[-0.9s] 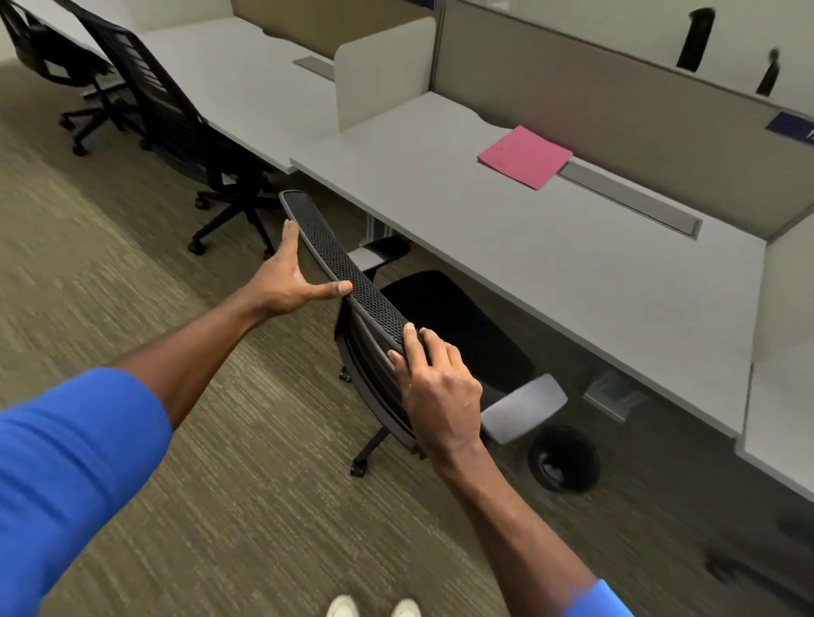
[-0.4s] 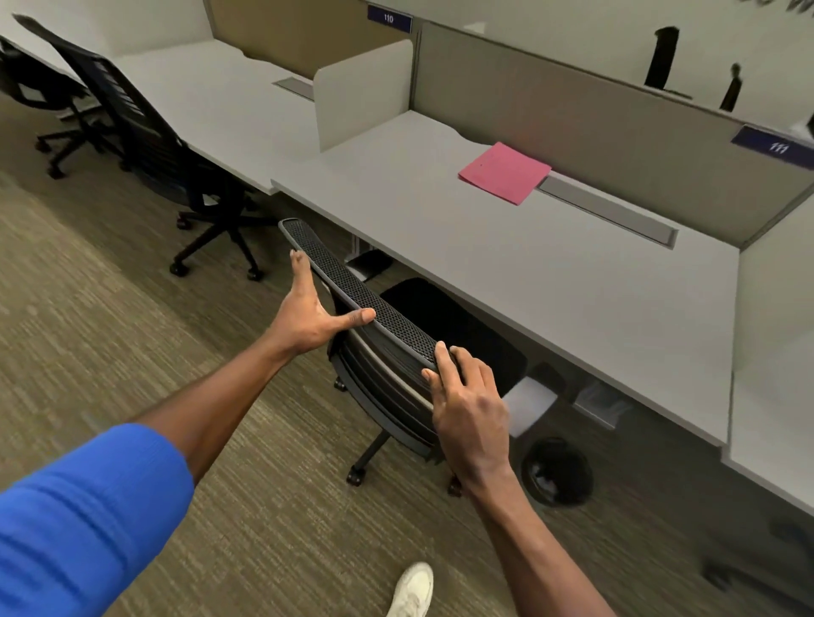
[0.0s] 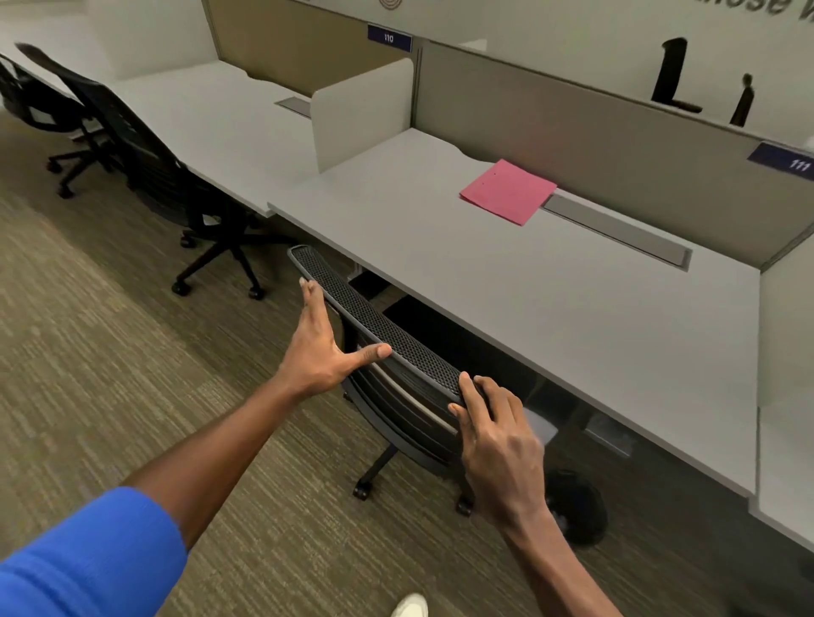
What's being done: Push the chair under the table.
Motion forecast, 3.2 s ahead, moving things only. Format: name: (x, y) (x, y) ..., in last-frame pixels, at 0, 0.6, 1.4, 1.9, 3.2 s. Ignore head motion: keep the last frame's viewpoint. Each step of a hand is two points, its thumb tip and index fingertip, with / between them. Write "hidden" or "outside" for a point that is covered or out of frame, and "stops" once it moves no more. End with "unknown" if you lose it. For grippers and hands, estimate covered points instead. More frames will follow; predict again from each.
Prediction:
black mesh-back office chair: (401, 388) (407, 361) (399, 321) (424, 308) (424, 314)
left hand: (389, 350)/(316, 280) (338, 305)/(318, 254) (359, 272)/(356, 246) (388, 258)/(380, 234) (387, 249)/(376, 220)
right hand: (462, 408)/(473, 377) (493, 406)/(511, 378) (479, 337)/(513, 340) (500, 318)/(530, 318) (497, 311)/(530, 313)

